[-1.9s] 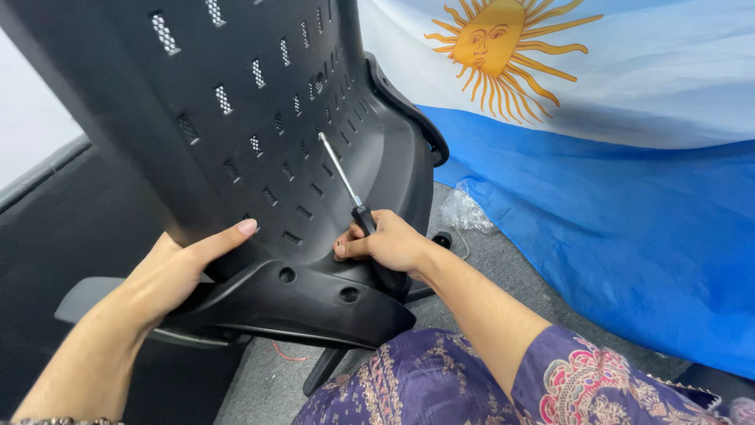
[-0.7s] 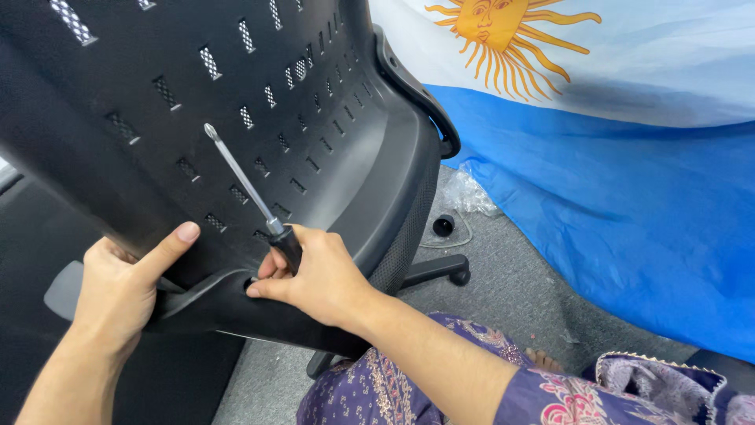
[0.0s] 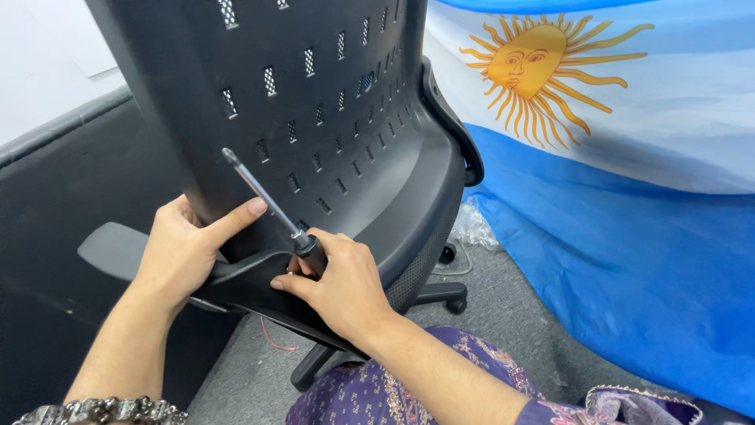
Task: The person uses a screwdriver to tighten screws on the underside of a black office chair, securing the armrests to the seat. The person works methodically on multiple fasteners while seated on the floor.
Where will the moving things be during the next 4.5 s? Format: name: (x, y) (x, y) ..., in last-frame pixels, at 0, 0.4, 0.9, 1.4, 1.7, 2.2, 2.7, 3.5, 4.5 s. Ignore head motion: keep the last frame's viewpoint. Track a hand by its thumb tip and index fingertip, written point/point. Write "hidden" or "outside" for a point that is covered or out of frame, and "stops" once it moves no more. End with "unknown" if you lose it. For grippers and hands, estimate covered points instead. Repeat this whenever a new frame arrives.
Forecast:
black-handled screwdriver: (301, 238) (306, 240) (309, 216) (315, 218) (309, 220) stops
black office chair with slotted backrest: (319, 183) (310, 183) (305, 194) (307, 192) (309, 182) (308, 187) (314, 190) (299, 192) (295, 214)
left hand: (258, 206)/(245, 200) (255, 204)/(242, 202) (255, 204)/(240, 203) (256, 205)/(242, 202) (261, 252)/(255, 222) (266, 221)/(257, 209) (267, 233)/(256, 223) (260, 212)/(259, 206) (246, 213)/(243, 212)
right hand: (282, 284)/(309, 272) (296, 277)/(308, 270) (293, 266)/(301, 247) (291, 269)/(315, 260) (289, 265)/(311, 258) (287, 271)/(320, 260) (290, 273)/(319, 256) (291, 266)/(321, 253) (287, 275)/(312, 256)

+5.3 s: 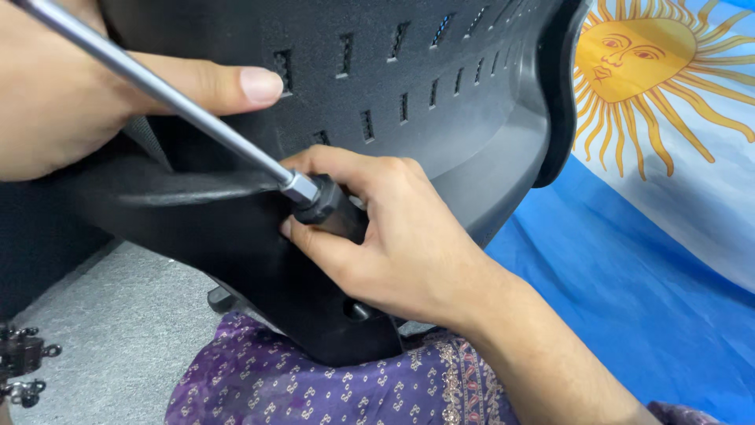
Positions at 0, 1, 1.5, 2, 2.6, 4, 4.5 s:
black-handled screwdriver: (302, 190) (342, 180) (350, 187) (360, 169) (354, 170) (392, 174) (412, 297)
black office chair with slotted backrest: (348, 130) (351, 115) (361, 118) (385, 95) (363, 76) (358, 78) (379, 66)
left hand: (256, 92)/(223, 111) (262, 118)/(247, 104) (275, 163)/(268, 130) (235, 190)/(259, 94) (233, 185)/(248, 155) (238, 185)/(259, 91) (247, 167)/(251, 86)
right hand: (296, 229)/(285, 193) (306, 219)/(306, 178) (301, 215)/(317, 183) (290, 210)/(319, 195) (284, 210)/(316, 205) (354, 200)/(381, 211) (426, 351)/(408, 267)

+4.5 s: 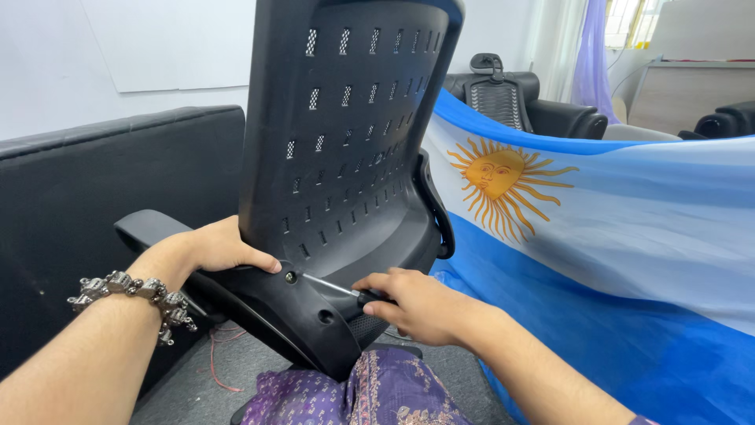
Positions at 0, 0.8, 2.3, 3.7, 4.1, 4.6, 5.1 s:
black-handled screwdriver: (359, 295) (353, 296) (354, 303) (345, 312) (339, 310) (342, 302) (337, 321)
left hand: (279, 269)/(271, 234) (275, 269)/(269, 232) (279, 269)/(269, 235) (273, 274)/(267, 252) (277, 271)/(271, 244) (273, 273)/(268, 250) (274, 274)/(265, 248)
right hand: (366, 310)/(356, 287) (362, 313)/(355, 287) (373, 319)/(365, 303) (352, 323)/(353, 318) (352, 322)/(356, 319) (353, 325)/(368, 311) (347, 346)/(357, 326)

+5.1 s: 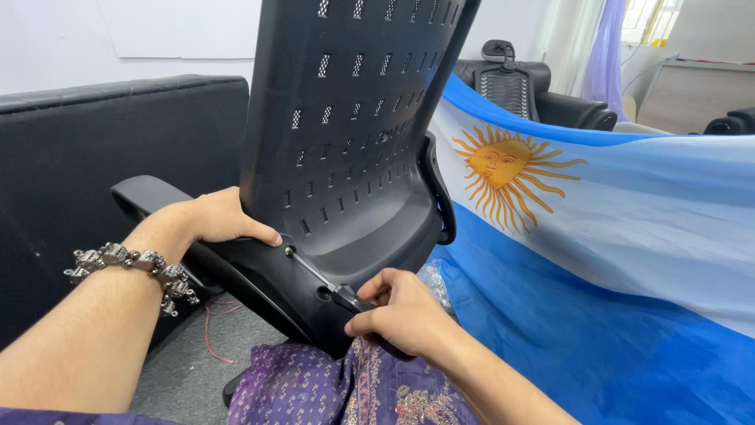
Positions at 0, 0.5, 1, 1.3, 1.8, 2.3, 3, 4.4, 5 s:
black-handled screwdriver: (341, 294) (340, 292) (347, 284) (350, 276) (350, 269) (351, 273) (345, 273) (345, 270) (351, 275)
right hand: (350, 319)/(361, 300) (341, 305)/(347, 314) (363, 284)/(361, 301) (376, 308)/(380, 279) (372, 300)/(381, 264) (361, 293)/(381, 280) (361, 304)/(372, 272) (368, 294)/(374, 273) (377, 304)/(378, 279)

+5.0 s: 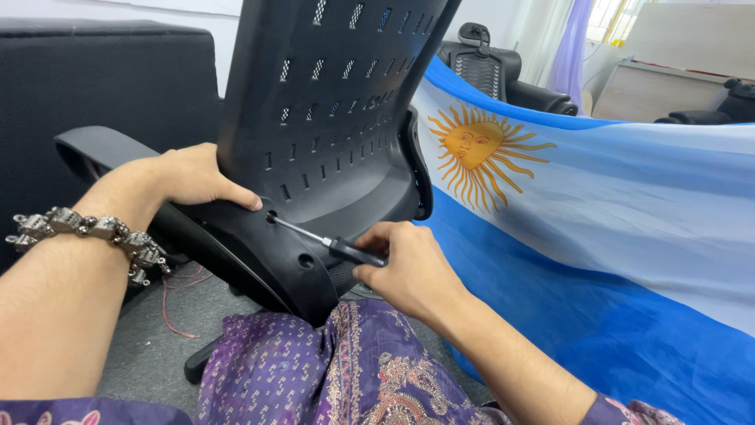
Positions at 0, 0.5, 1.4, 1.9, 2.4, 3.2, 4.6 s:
right hand: (361, 273)/(362, 249) (350, 290)/(361, 264) (362, 261)/(361, 232) (359, 268)/(363, 235) (335, 253)/(335, 268) (344, 270)/(342, 254) (348, 258)/(344, 269)

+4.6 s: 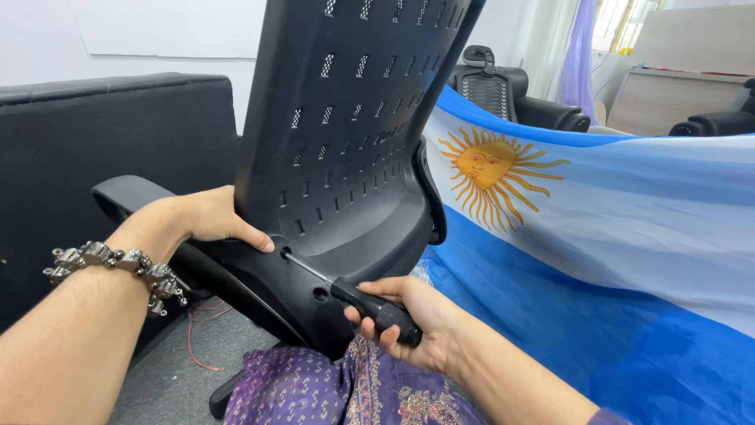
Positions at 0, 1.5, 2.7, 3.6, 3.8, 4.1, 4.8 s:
black-handled screwdriver: (337, 286) (327, 289) (336, 283) (330, 289) (335, 287) (333, 284) (282, 284)
left hand: (270, 250)/(270, 223) (269, 248)/(269, 219) (277, 246)/(264, 214) (275, 252)/(278, 215) (272, 252)/(272, 218) (273, 251)/(263, 219) (237, 250)/(231, 213)
right hand: (359, 288)/(356, 298) (357, 290)/(336, 312) (356, 314)/(357, 284) (351, 307)/(358, 298) (361, 285)/(342, 306) (351, 321)/(355, 291) (300, 288)/(297, 284)

